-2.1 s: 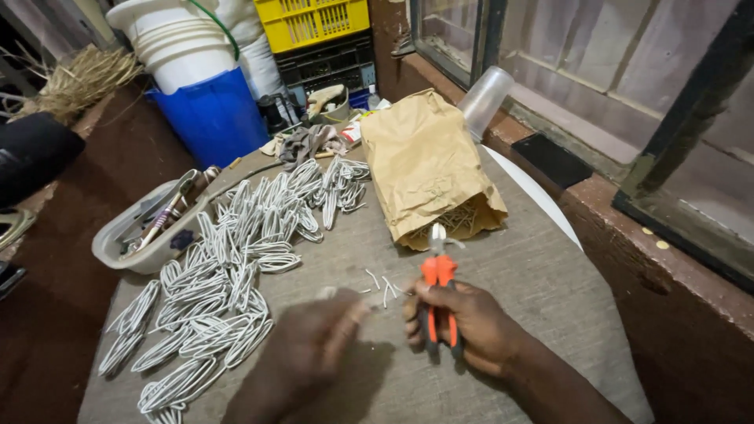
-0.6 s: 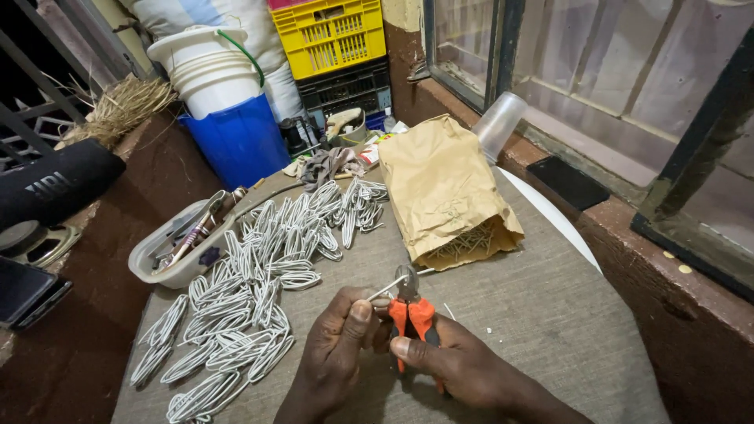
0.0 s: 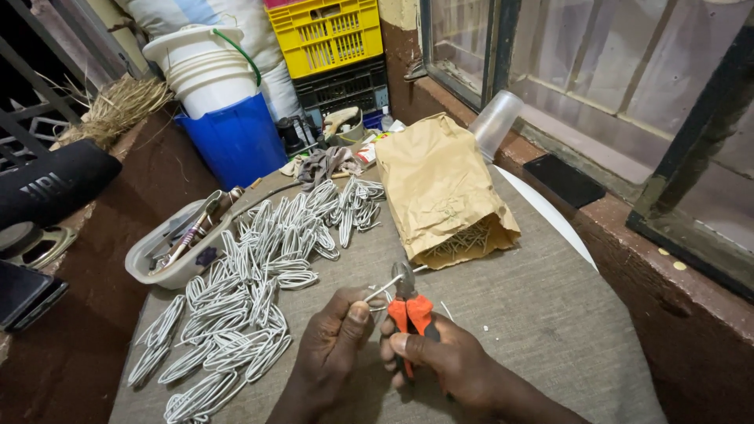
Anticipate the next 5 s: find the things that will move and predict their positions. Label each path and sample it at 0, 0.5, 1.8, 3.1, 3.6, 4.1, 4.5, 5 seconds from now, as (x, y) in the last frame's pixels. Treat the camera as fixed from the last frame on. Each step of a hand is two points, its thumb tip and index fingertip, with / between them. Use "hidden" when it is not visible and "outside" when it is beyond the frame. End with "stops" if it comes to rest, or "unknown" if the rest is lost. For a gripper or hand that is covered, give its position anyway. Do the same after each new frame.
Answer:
orange-handled cutting pliers: (410, 310) (417, 316) (400, 327) (401, 334) (401, 324) (405, 321) (427, 305) (434, 304)
length of white wire: (382, 289) (374, 288) (379, 301) (370, 287) (374, 286) (381, 301) (390, 305) (391, 294)
left hand: (365, 308)/(385, 303) (361, 307)/(369, 316) (373, 313)/(373, 325) (361, 298)/(370, 301) (362, 300)/(362, 297) (384, 312)/(387, 305) (406, 321)/(412, 305) (381, 310)/(409, 318)
right hand: (396, 336)/(385, 334) (393, 327)/(402, 331) (395, 352)/(378, 316) (395, 356)/(393, 355) (394, 354)/(387, 347) (388, 334)/(382, 317) (402, 310)/(389, 319) (409, 309)/(414, 330)

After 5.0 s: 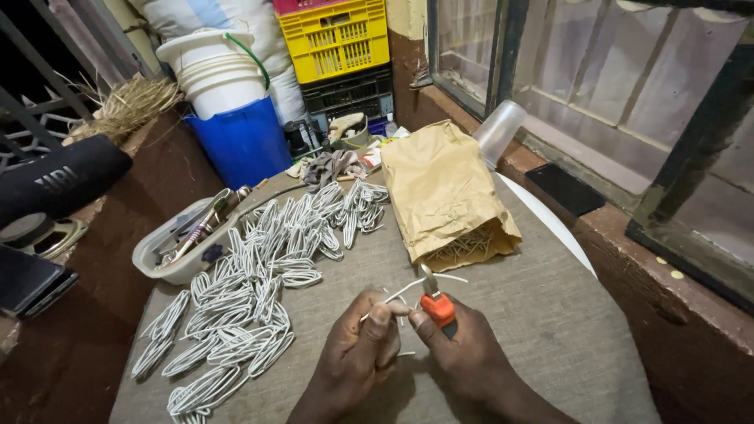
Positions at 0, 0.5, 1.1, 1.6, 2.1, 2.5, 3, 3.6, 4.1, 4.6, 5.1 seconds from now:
orange-handled cutting pliers: (437, 307) (418, 322) (395, 335) (394, 330) (403, 332) (417, 330) (420, 331) (422, 326) (434, 310) (416, 330) (400, 347)
length of white wire: (396, 296) (377, 296) (367, 294) (372, 305) (380, 310) (385, 312) (386, 325) (376, 306) (366, 302) (341, 291) (344, 289)
left hand: (385, 311)/(413, 319) (359, 303)/(379, 312) (352, 306)/(359, 318) (367, 314)/(372, 327) (374, 316)/(385, 328) (380, 325)/(376, 321) (395, 340)/(388, 335) (377, 304)/(385, 319) (365, 316)/(379, 310) (343, 291)/(358, 290) (334, 287)/(357, 284)
right hand: (413, 311)/(416, 333) (394, 346)/(391, 366) (387, 365)/(379, 360) (385, 352)/(366, 340) (387, 351)/(369, 330) (412, 341)/(410, 326) (396, 338)/(407, 339) (397, 345)/(403, 355) (406, 322)/(421, 334) (406, 354)/(381, 357) (408, 382)/(382, 393)

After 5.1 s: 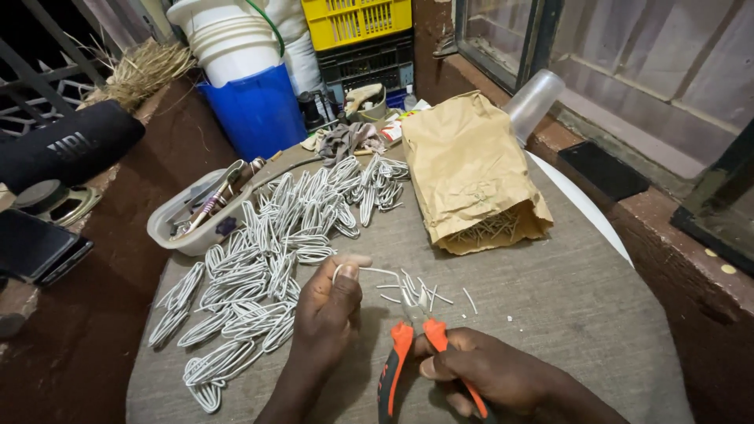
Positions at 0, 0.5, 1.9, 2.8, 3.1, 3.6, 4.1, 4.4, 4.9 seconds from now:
orange-handled cutting pliers: (418, 332) (418, 317) (429, 312) (424, 320) (414, 321) (403, 330) (407, 325) (410, 324) (417, 328)
length of white wire: (362, 270) (388, 273) (404, 292) (377, 276) (379, 269) (382, 285) (386, 292) (390, 295) (393, 299)
left hand: (351, 267)/(375, 265) (373, 281)/(386, 284) (386, 299)/(389, 324) (350, 270)/(380, 290) (364, 284)/(392, 277) (370, 294)/(386, 290) (379, 298)/(393, 262) (383, 300)/(397, 262) (389, 304)/(402, 263)
right hand: (426, 369)/(399, 378) (406, 336)/(408, 371) (407, 325)/(397, 326) (408, 341)/(418, 359) (407, 362)/(393, 345) (409, 381)/(385, 367) (402, 363)/(394, 357) (405, 358)/(392, 359) (396, 353)/(410, 364)

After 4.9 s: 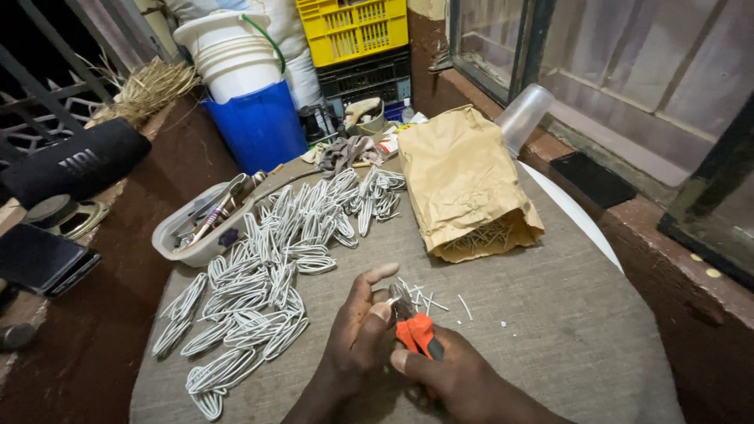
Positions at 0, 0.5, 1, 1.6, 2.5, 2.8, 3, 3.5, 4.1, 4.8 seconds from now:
orange-handled cutting pliers: (413, 330) (429, 319) (423, 347) stops
length of white wire: (390, 302) (367, 280) (398, 310) (410, 312) (427, 314) (435, 315) (437, 310) (425, 321) (428, 306) (426, 332)
left hand: (386, 305)/(399, 267) (357, 268)/(383, 288) (402, 304)/(421, 303) (414, 318)/(411, 318) (419, 335)/(419, 320) (435, 332)/(419, 340) (432, 316)/(431, 317) (401, 287)/(404, 301) (423, 329)/(419, 333) (392, 292)/(402, 299)
right hand: (394, 354)/(407, 366) (412, 334)/(424, 303) (417, 323)/(426, 331) (415, 314)/(427, 321) (421, 287)/(435, 300) (423, 281)/(432, 293) (427, 281)/(436, 290) (439, 275)/(448, 286) (426, 290)/(429, 288) (445, 278)/(454, 290)

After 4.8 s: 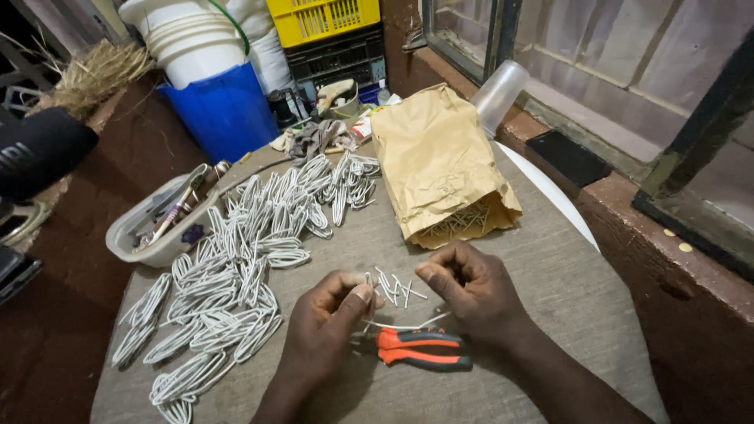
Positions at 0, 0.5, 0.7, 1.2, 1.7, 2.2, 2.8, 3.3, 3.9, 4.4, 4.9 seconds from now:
orange-handled cutting pliers: (394, 345) (394, 345) (394, 345) (394, 345) (394, 345) (394, 345) (394, 345) (394, 345) (394, 340) (412, 285) (399, 301)
length of white wire: (403, 327) (410, 330) (421, 324) (408, 322) (387, 307) (378, 347) (367, 308) (367, 269) (332, 252) (315, 247) (342, 253)
left hand: (366, 289)/(378, 295) (385, 306)/(393, 268) (403, 333)/(404, 310) (361, 283)/(338, 297) (324, 269)/(353, 274) (296, 265)/(358, 289) (304, 273)/(361, 256) (361, 286)/(390, 304) (326, 268)/(357, 278) (308, 263)/(339, 272) (333, 271)/(360, 284)
right hand: (421, 270)/(431, 283) (430, 250)/(414, 262) (424, 260)/(408, 261) (447, 263)/(427, 266) (446, 247)/(425, 257) (410, 280)/(396, 281) (420, 270)/(410, 270) (394, 310)/(406, 320) (408, 340)/(430, 343) (420, 316)/(405, 330) (408, 322)/(415, 305)

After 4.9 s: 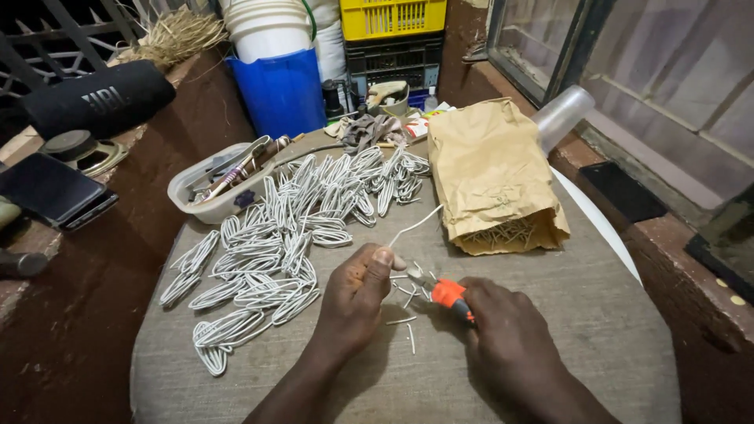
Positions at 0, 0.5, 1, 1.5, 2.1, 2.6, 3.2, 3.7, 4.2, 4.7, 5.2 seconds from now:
orange-handled cutting pliers: (447, 293) (432, 303) (427, 304) (425, 303) (423, 303) (421, 302) (422, 306) (437, 292) (445, 292) stops
length of white wire: (396, 239) (408, 249) (406, 247) (394, 238) (400, 242) (402, 245) (404, 243) (392, 236) (371, 213) (416, 221) (404, 229)
left hand: (386, 254)/(406, 272) (399, 263)/(412, 283) (399, 259)/(408, 284) (384, 254)/(399, 275) (391, 259)/(399, 283) (395, 260)/(401, 286) (392, 258)/(393, 289) (379, 260)/(396, 279) (365, 228)/(388, 254) (418, 249)/(406, 280) (385, 256)/(383, 291)
right hand: (442, 318)/(450, 304) (426, 327)/(432, 304) (446, 333)/(437, 317) (433, 331)/(427, 299) (438, 334)/(429, 311) (454, 342)/(426, 307) (422, 336)/(428, 309) (435, 316)/(434, 320) (447, 320)/(434, 314) (450, 316)/(430, 311) (452, 313)/(422, 314)

